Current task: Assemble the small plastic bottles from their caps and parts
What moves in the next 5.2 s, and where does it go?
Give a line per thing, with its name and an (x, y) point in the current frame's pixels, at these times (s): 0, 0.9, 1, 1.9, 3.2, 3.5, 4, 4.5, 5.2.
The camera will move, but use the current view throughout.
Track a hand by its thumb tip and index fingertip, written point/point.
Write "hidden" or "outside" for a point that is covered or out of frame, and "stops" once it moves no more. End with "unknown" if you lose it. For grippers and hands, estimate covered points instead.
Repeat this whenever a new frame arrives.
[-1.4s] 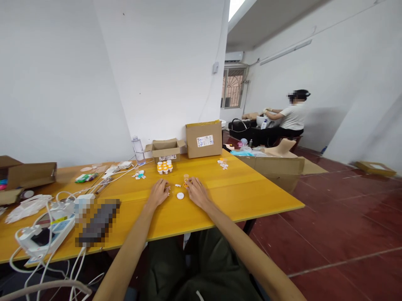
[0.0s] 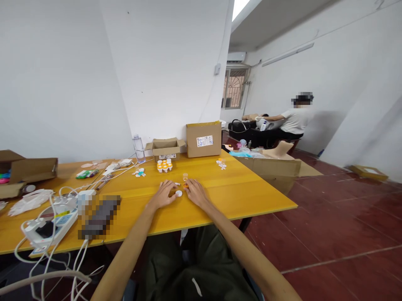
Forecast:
right hand: (185, 188)/(183, 187) (182, 193)/(179, 192) (180, 195)/(178, 194) (179, 196)/(176, 189) (179, 196)/(175, 188) (179, 195)/(176, 188) (179, 195)/(175, 189) (179, 196)/(176, 188) (181, 194)/(180, 195)

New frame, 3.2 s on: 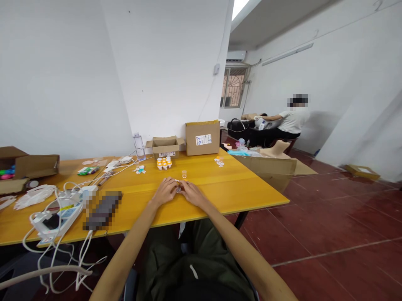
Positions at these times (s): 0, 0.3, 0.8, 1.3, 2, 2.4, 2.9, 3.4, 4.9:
right hand: (178, 192)/(174, 184) (178, 192)/(175, 185) (178, 192)/(175, 185) (178, 192)/(175, 185) (179, 190)/(179, 191) (179, 189)/(177, 192) (179, 189)/(177, 191) (180, 189)/(178, 191) (187, 183)/(183, 182)

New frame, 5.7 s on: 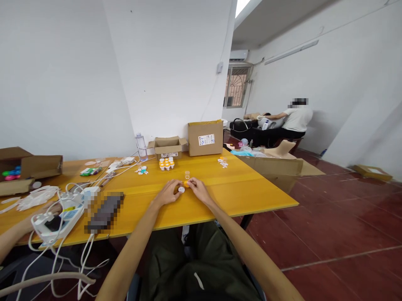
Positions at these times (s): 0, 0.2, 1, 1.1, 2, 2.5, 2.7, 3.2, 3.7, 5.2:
left hand: (180, 192)/(183, 188) (180, 192)/(183, 188) (183, 190)/(182, 183) (183, 191)/(182, 183) (182, 191)/(182, 184) (183, 191)/(183, 184) (182, 191)/(183, 184) (183, 191)/(182, 184) (183, 191)/(183, 184) (170, 184)/(170, 185)
right hand: (185, 183)/(185, 186) (185, 183)/(185, 185) (180, 188)/(181, 189) stops

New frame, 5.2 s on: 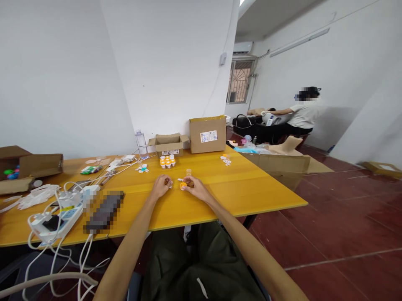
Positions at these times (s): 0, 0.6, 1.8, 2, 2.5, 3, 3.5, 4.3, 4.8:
left hand: (171, 182)/(171, 184) (169, 177)/(165, 178) (171, 181)/(172, 182) (170, 181)/(172, 182) (172, 183)/(175, 183) (175, 180)/(175, 180) (175, 178)/(179, 177) (179, 179)/(181, 176) (180, 181)/(178, 179)
right hand: (181, 188)/(181, 182) (166, 194)/(166, 192) (184, 181)/(182, 181) (182, 181)/(179, 181) (181, 179)/(180, 182) (184, 176)/(179, 177) (180, 178)/(174, 181) (180, 179)/(176, 179) (179, 179)/(178, 179)

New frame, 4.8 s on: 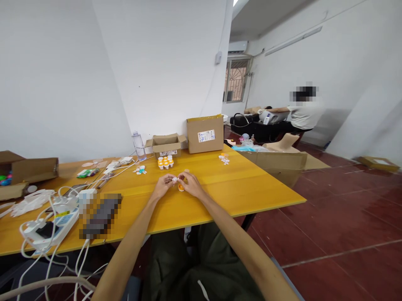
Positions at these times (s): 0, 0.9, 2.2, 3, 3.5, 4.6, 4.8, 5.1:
right hand: (177, 180)/(176, 181) (176, 180)/(174, 181) (176, 180)/(174, 182) (175, 180)/(174, 182) (186, 175)/(184, 175) (183, 176)/(181, 178) stops

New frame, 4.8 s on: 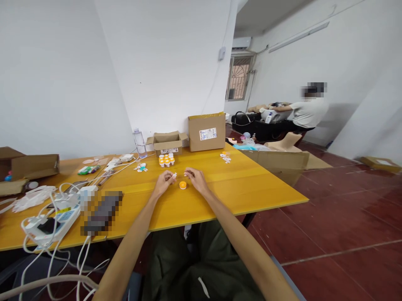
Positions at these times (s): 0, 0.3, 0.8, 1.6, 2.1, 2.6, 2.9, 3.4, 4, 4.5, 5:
right hand: (184, 173)/(182, 175) (182, 173)/(180, 174) (178, 176)/(177, 175) stops

